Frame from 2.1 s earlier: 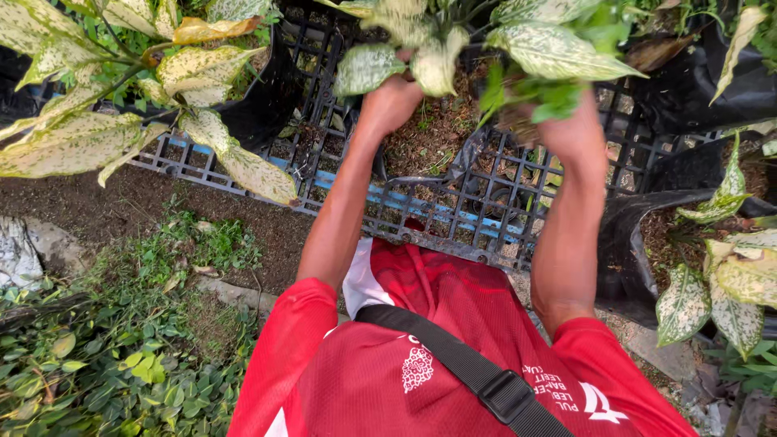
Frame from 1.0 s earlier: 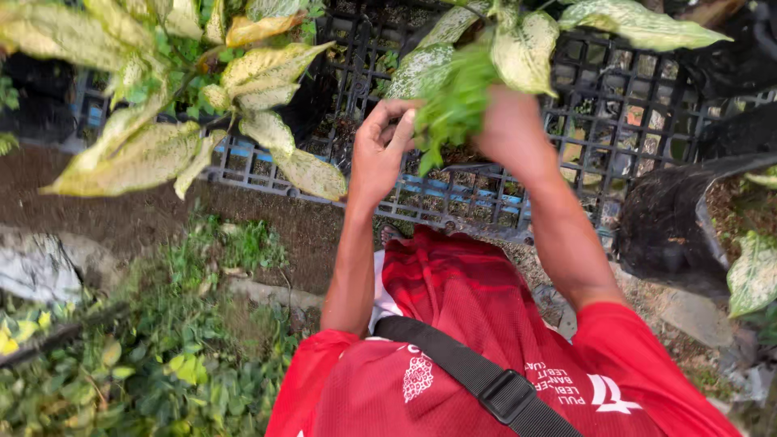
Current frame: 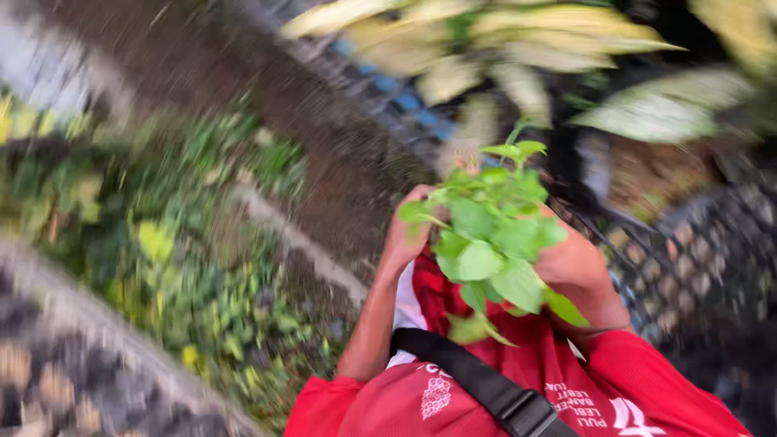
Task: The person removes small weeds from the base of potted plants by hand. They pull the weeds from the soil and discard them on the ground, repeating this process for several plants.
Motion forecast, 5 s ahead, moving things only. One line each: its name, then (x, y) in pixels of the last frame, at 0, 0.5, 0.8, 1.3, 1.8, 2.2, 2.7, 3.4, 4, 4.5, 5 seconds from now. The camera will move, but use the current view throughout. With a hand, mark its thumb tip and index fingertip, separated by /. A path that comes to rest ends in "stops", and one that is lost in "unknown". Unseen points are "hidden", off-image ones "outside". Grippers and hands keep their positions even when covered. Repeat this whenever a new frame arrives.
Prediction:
bunch of broad-leaved green weeds: (492, 231) (232, 96) (312, 153) stops
speckled green plant in black polybag: (649, 152) (649, 152) (649, 152) (649, 152) (649, 152) (649, 152) (649, 152) (649, 152) (702, 172) outside outside
left hand: (440, 202)/(444, 196) (306, 188)/(314, 184) (415, 180)/(421, 182) (675, 197)/(632, 193) (670, 182)/(638, 181) (633, 182)/(608, 199) (617, 177)/(606, 194) (641, 210)/(623, 215) (638, 179)/(624, 173) (746, 238)/(743, 237) outside
right hand: (454, 219)/(446, 185) (273, 137)/(267, 117) (474, 227)/(474, 224) (744, 251)/(766, 247) (738, 246)/(746, 242) (733, 213)/(742, 204) (716, 229)/(721, 215) outside outside outside outside

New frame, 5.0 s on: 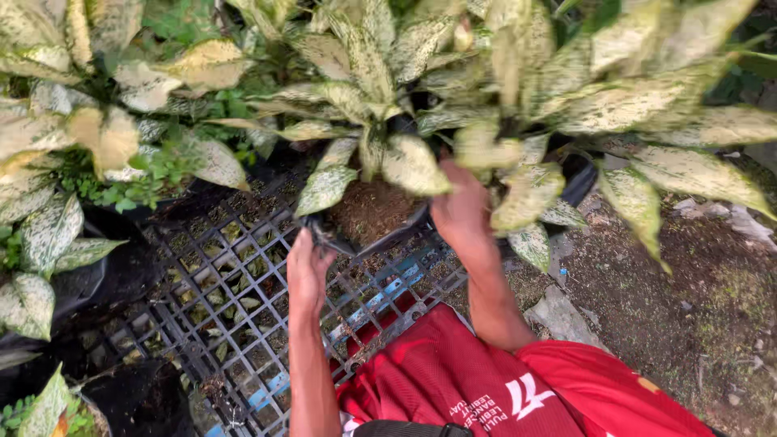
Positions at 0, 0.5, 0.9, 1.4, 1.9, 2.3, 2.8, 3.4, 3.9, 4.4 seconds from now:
speckled green plant in black polybag: (370, 176) outside stops
yellowish speckled plant in black polybag: (91, 410) (91, 410) (118, 412) (151, 426) stops
bunch of feathery long-stemmed weeds: hidden hidden hidden outside outside outside outside outside (136, 431) (118, 427)
left hand: (309, 233)/(324, 233) (216, 412)/(222, 391) outside outside outside outside outside outside outside outside
right hand: (432, 177)/(438, 169) (209, 404)/(212, 400) outside outside outside outside outside outside (174, 434)/(175, 435) (154, 426)/(155, 427)

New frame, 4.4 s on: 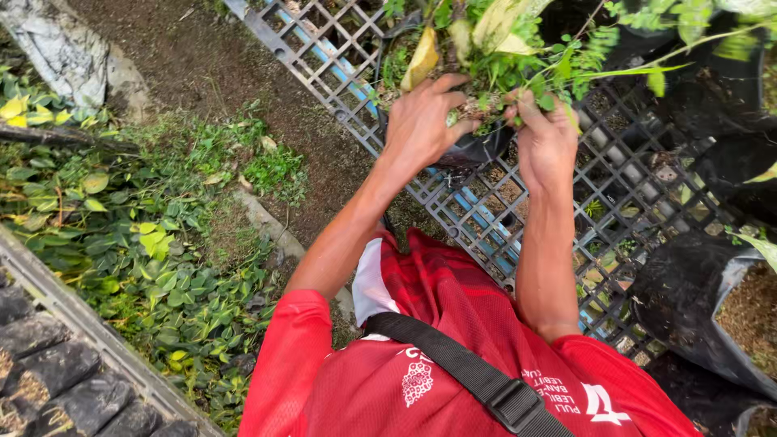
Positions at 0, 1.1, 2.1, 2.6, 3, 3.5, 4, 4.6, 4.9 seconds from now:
bunch of feathery long-stemmed weeds: (571, 67) (590, 121) (569, 77) (533, 79) (589, 98) (520, 52) (517, 58) (494, 57) (548, 81)
withered yellow-orange leaf: (421, 58) (421, 58) (421, 58) (421, 58) (421, 58) (421, 58) (421, 58) (421, 58) (402, 40)
left hand: (473, 125)/(462, 105) (454, 133)/(464, 107) (466, 142)/(457, 90) (467, 119)/(460, 95) (450, 136)/(459, 106) (439, 125)/(447, 113) (455, 128)/(450, 111) (455, 135)/(448, 124) (413, 33)/(402, 14)
right hand: (524, 92)/(519, 92) (501, 123)/(493, 125) (534, 89)/(525, 87) (510, 112)/(521, 85) (618, 133)/(604, 132) (474, 86)/(506, 63) (494, 87)/(494, 80) (476, 83)/(469, 69) (518, 68)/(525, 68)

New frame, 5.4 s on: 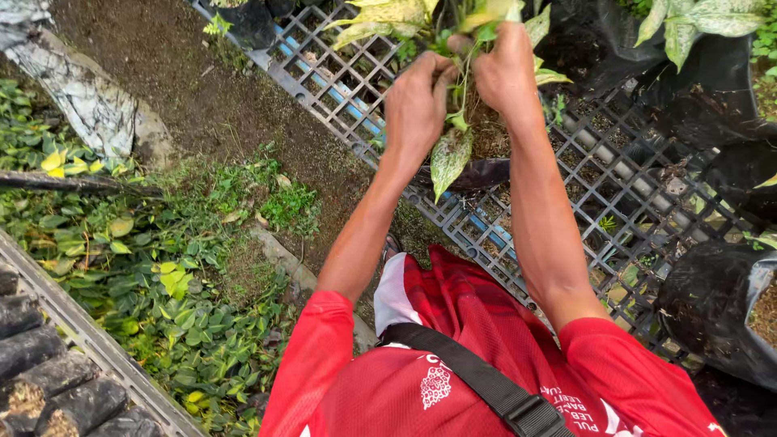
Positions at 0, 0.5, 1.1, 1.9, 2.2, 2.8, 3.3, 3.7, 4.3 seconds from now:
bunch of feathery long-stemmed weeds: (486, 36) (486, 87) (237, 142) hidden hidden hidden hidden hidden hidden
withered yellow-orange leaf: (391, 122) (358, 161) (226, 183) hidden hidden hidden hidden hidden hidden
clump of small-leaved weeds with roots: hidden hidden hidden (517, 75) (517, 75) (517, 75) (563, 105) (560, 77) (586, 47)
left hand: (449, 68)/(446, 67) (322, 141)/(328, 138) (210, 179)/(213, 173) (453, 244)/(456, 231) (536, 164)/(543, 112) (516, 127)/(524, 71) (517, 125)/(509, 72) (528, 137)/(470, 78) (521, 142)/(472, 79)
right hand: (454, 45)/(464, 35) (451, 82)/(450, 87) (258, 172)/(247, 150) (505, 249)/(496, 238) (561, 179)/(592, 149) (581, 161)/(583, 154) (584, 105)/(582, 103) (587, 82)/(582, 68) (605, 48)/(602, 38)

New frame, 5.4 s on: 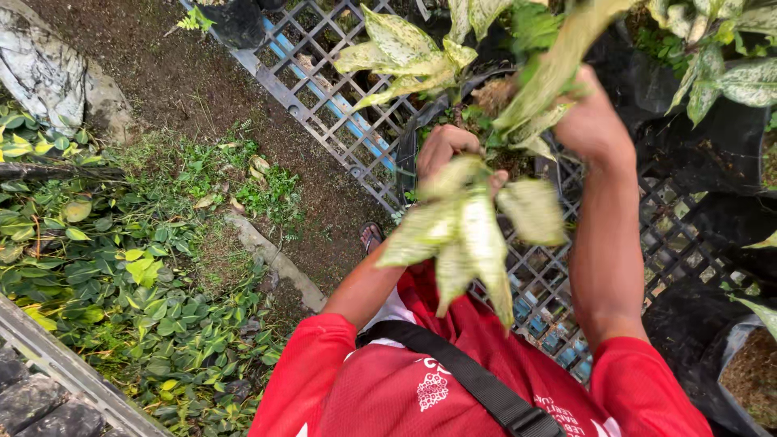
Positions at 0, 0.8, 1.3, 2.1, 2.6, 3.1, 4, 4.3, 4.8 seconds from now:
yellowish speckled plant in black polybag: (480, 152) (487, 140) (483, 125) (528, 155) stops
clump of small-leaved weeds with roots: (524, 55) (482, 83) (490, 56) (482, 55) (598, 88) (600, 107) (508, 38) (476, 91) (556, 83)
left hand: (510, 166)/(476, 156) (491, 147)/(476, 124) (460, 158)/(466, 135) (481, 143)/(461, 102) (527, 151)/(491, 115) unknown
right hand: (547, 86)/(537, 60) (514, 121)/(505, 101) (543, 84)/(539, 73) (506, 96)/(502, 80) (698, 82)/(654, 68) (637, 108)/(639, 94) (566, 61)/(571, 48) (557, 108)/(553, 89) (561, 126)/(556, 108)

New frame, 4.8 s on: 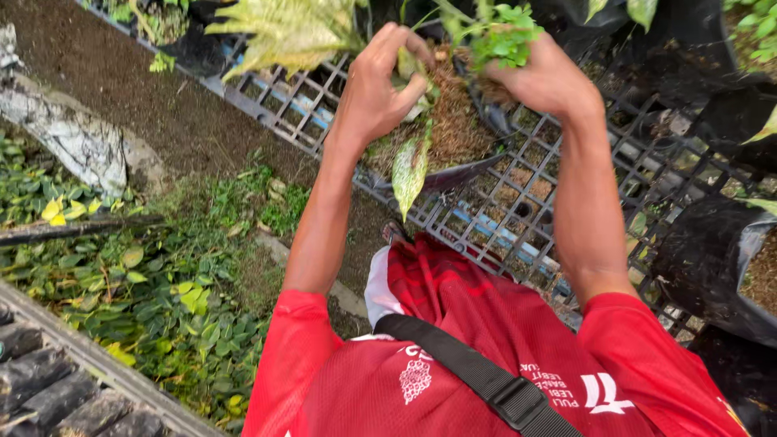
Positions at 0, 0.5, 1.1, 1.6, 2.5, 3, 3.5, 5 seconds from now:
clump of small-leaved weeds with roots: (501, 42) (453, 102) (497, 73) (451, 127) (366, 139) (387, 104) (441, 138) (364, 139)
left hand: (415, 74)/(416, 59) (418, 64)/(417, 31) (418, 103)/(400, 58) (373, 159)/(359, 145) (345, 158)/(338, 144) (349, 165)/(343, 150) (349, 163)/(343, 147) (365, 146)/(357, 130)
right hand: (466, 83)/(458, 66) (485, 113)/(477, 89) (490, 111)/(480, 93) (439, 141)/(443, 128) (394, 150)/(382, 124) (407, 132)/(401, 107) (461, 150)/(447, 136) (406, 145)/(389, 124)

